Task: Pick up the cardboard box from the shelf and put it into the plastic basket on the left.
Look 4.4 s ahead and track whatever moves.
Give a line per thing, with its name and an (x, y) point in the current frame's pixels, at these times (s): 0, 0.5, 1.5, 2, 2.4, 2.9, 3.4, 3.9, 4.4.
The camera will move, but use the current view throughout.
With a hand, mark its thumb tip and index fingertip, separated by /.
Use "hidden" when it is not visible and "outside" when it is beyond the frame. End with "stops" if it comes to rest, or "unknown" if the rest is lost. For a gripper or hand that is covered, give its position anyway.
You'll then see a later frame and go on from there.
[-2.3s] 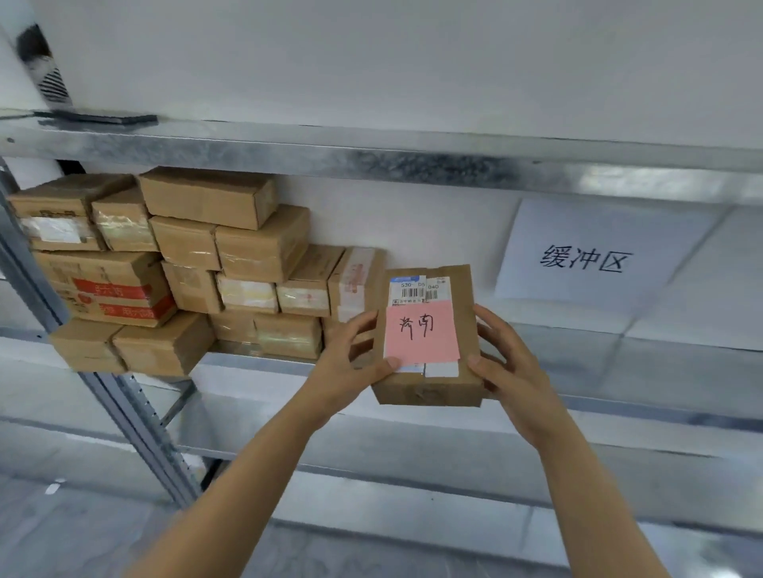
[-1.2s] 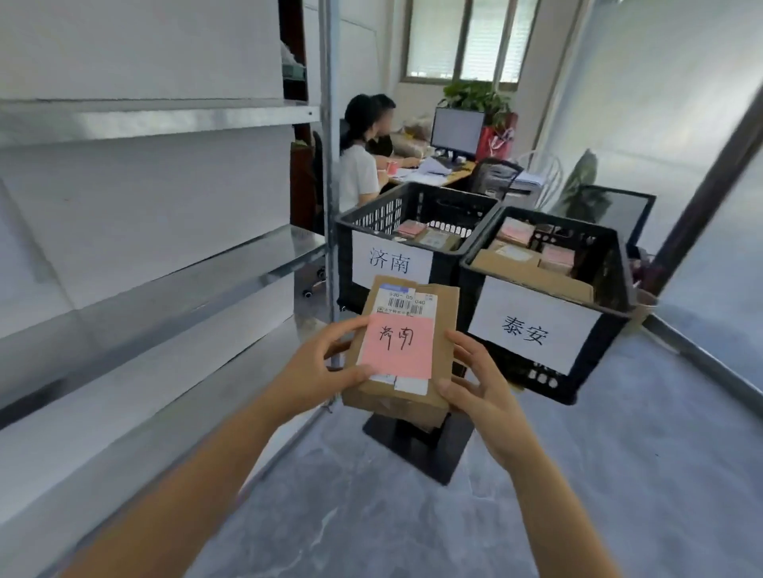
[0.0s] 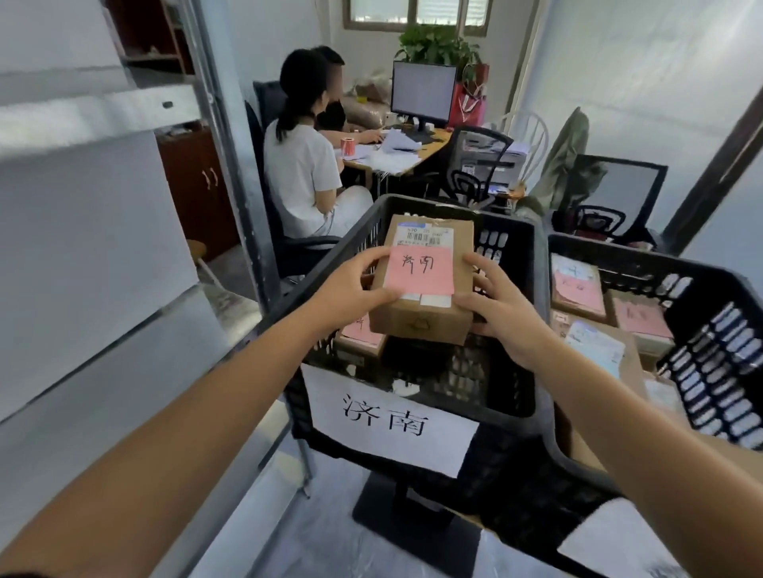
flat cardboard box with pink note and barcode label: (423, 278) (428, 319) (440, 278) (440, 275) (437, 274) (438, 276) (438, 276) hidden hidden
left hand: (404, 286)/(397, 243) (417, 320)/(411, 283) (427, 296)/(425, 264) (420, 291)/(422, 261) (407, 286)/(403, 256) (359, 288)/(347, 260) (126, 418)/(86, 379) unknown
right hand: (453, 291)/(461, 250) (434, 318)/(453, 300) (438, 291)/(456, 266) (451, 292)/(458, 280) (445, 285)/(456, 265) (352, 292)/(361, 260) (149, 391)/(140, 316) unknown

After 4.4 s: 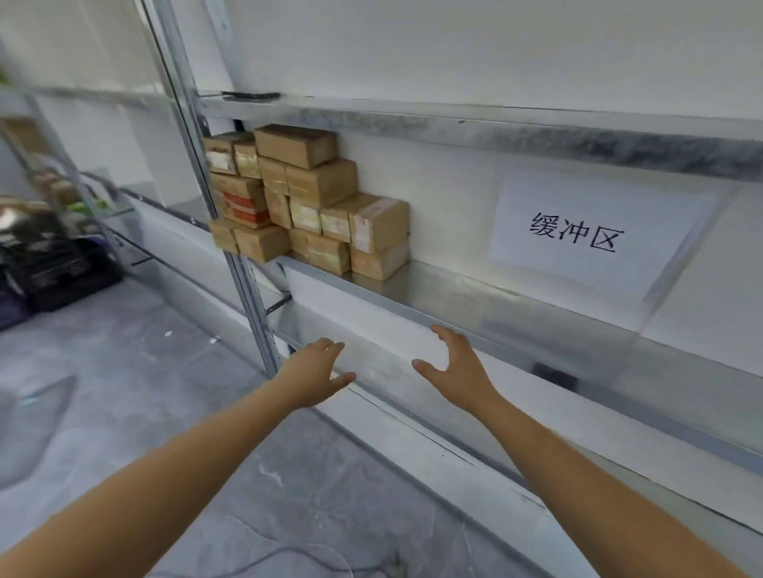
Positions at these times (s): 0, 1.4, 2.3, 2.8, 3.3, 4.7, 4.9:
small white-taped cardboard box marked 5753: (379, 223) (381, 213) (358, 214) (326, 218) (317, 222) hidden hidden
left hand: (357, 370)/(344, 337) (379, 219)/(377, 214) (347, 218)/(353, 198) (317, 199)/(326, 201) (317, 221)/(313, 223) outside outside
right hand: (413, 360)/(430, 326) (383, 217)/(389, 215) (364, 223)/(383, 203) (346, 215)/(353, 215) (329, 221)/(343, 215) unknown

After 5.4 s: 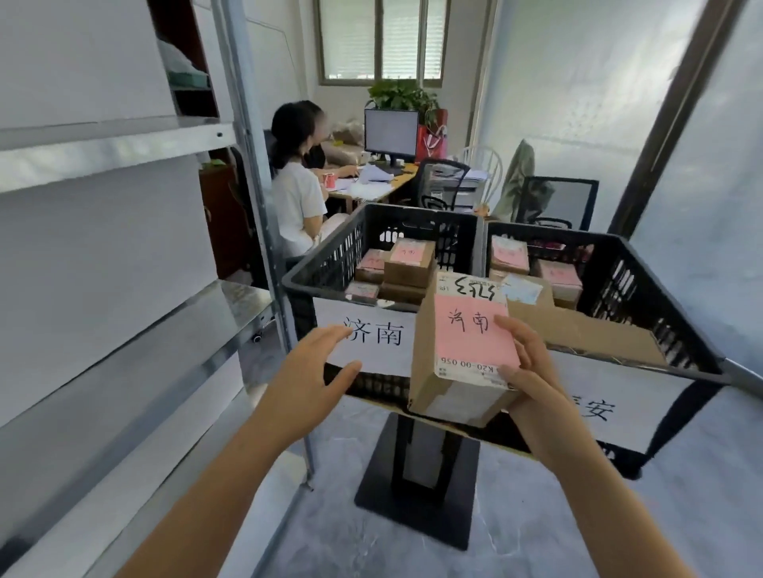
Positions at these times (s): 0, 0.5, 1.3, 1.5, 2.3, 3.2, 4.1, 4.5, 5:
small white-taped cardboard box marked 5753: (464, 348) (458, 239) (443, 251) (440, 259) (448, 266) (445, 279) stops
left hand: (358, 353)/(355, 316) (383, 269)/(388, 249) (408, 243)/(412, 230) (409, 247)/(413, 236) (408, 263)/(411, 257) (405, 263)/(409, 254) (407, 260)/(410, 247) (382, 261)/(380, 241) (263, 326)/(243, 303)
right hand: (498, 372)/(492, 323) (463, 234)/(470, 211) (439, 237)/(447, 224) (435, 245)/(444, 233) (420, 275)/(448, 254) (433, 304)/(450, 292) (418, 268)/(447, 247) (389, 260)/(407, 229) (269, 316)/(270, 267)

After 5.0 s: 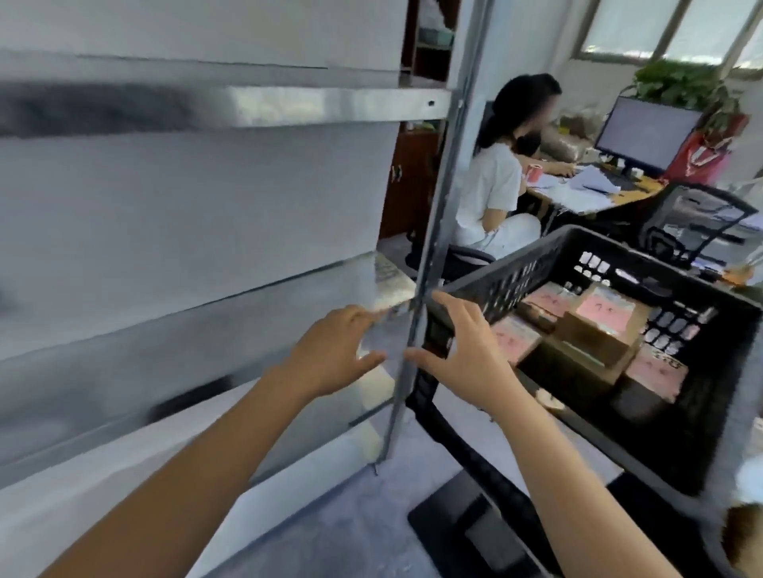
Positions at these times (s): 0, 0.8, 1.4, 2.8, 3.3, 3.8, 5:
right hand: (401, 346)/(429, 284) outside unknown

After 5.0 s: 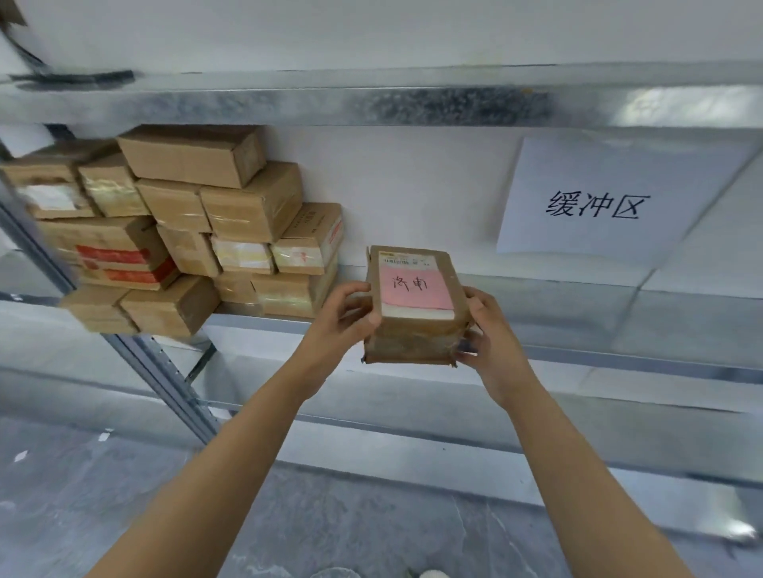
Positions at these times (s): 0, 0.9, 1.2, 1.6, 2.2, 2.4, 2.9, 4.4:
cardboard box with pink note and yellow-marked label: (414, 304) outside hidden hidden hidden outside outside outside
left hand: (387, 315)/(378, 288) outside outside unknown
right hand: (466, 298)/(453, 289) outside unknown

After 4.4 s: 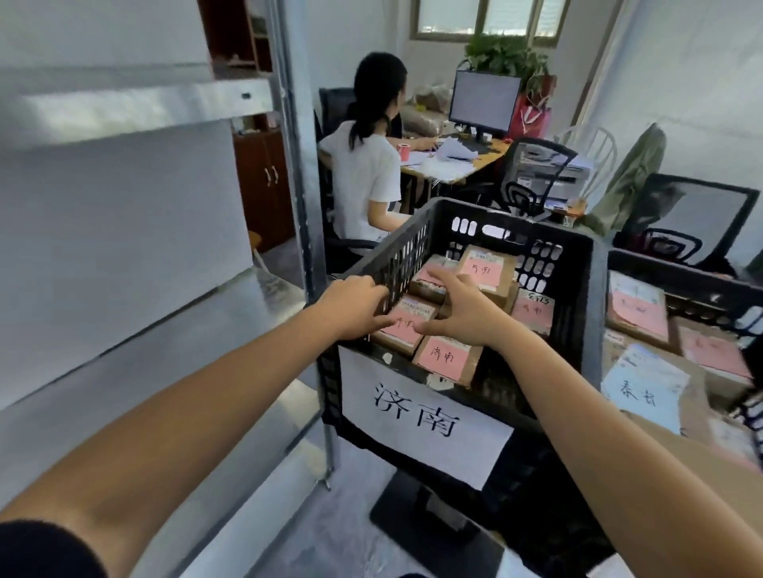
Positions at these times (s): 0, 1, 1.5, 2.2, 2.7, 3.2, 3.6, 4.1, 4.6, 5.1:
left hand: (397, 317)/(385, 291) outside unknown
right hand: (409, 328)/(426, 268) outside unknown

